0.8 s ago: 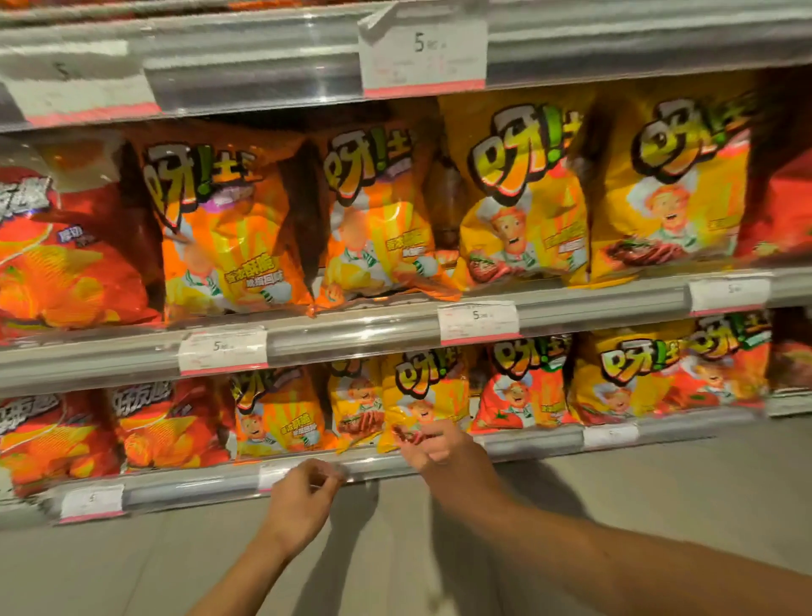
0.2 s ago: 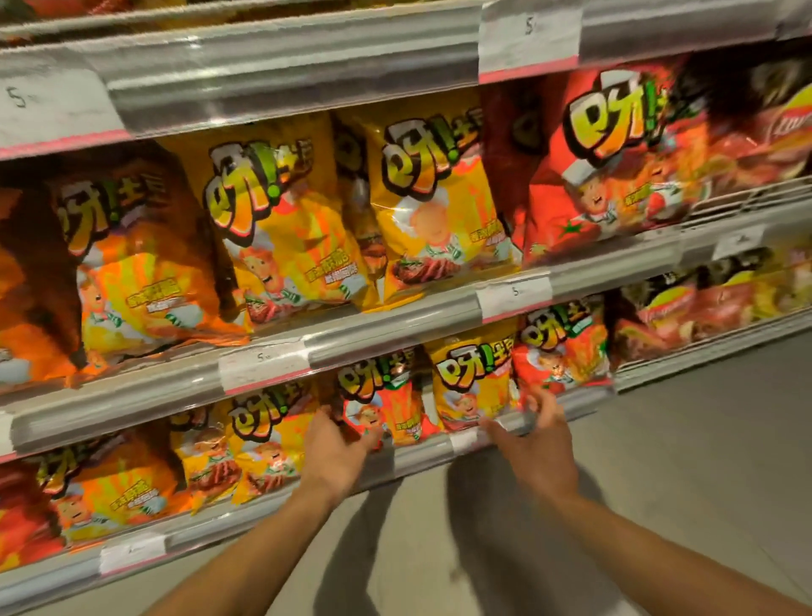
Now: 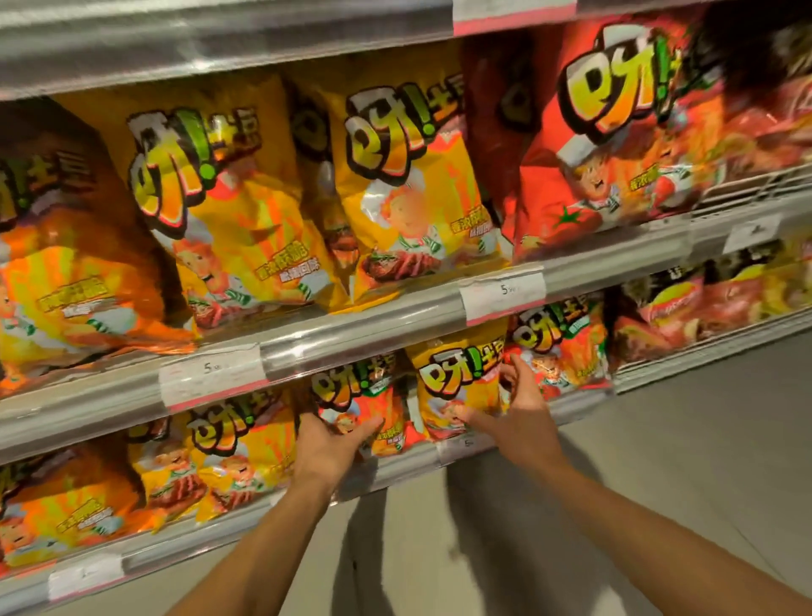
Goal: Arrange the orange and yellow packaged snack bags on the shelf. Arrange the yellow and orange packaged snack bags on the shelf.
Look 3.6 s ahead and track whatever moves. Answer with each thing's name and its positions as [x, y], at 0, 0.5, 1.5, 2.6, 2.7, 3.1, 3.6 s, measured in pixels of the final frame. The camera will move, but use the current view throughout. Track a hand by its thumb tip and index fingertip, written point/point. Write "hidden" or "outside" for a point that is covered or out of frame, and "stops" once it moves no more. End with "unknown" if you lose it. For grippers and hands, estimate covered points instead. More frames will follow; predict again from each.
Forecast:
yellow potato snack bag: [461, 378] [453, 379] [637, 470] [411, 450] [378, 428] [360, 405] [361, 406]
red-orange tomato snack bag: [359, 401] [361, 406] [457, 369] [479, 375] stops
left hand: [379, 421]/[350, 418] [380, 421]/[363, 418] [479, 387]/[448, 370] [358, 523]/[333, 471] [341, 544]/[318, 476] [336, 541]/[315, 471] [332, 515]/[315, 466]
right hand: [454, 419]/[491, 360] [436, 408]/[464, 368] [599, 504]/[629, 469] [390, 512]/[415, 457] [353, 483]/[389, 437] [335, 427]/[382, 387] [339, 423]/[375, 407]

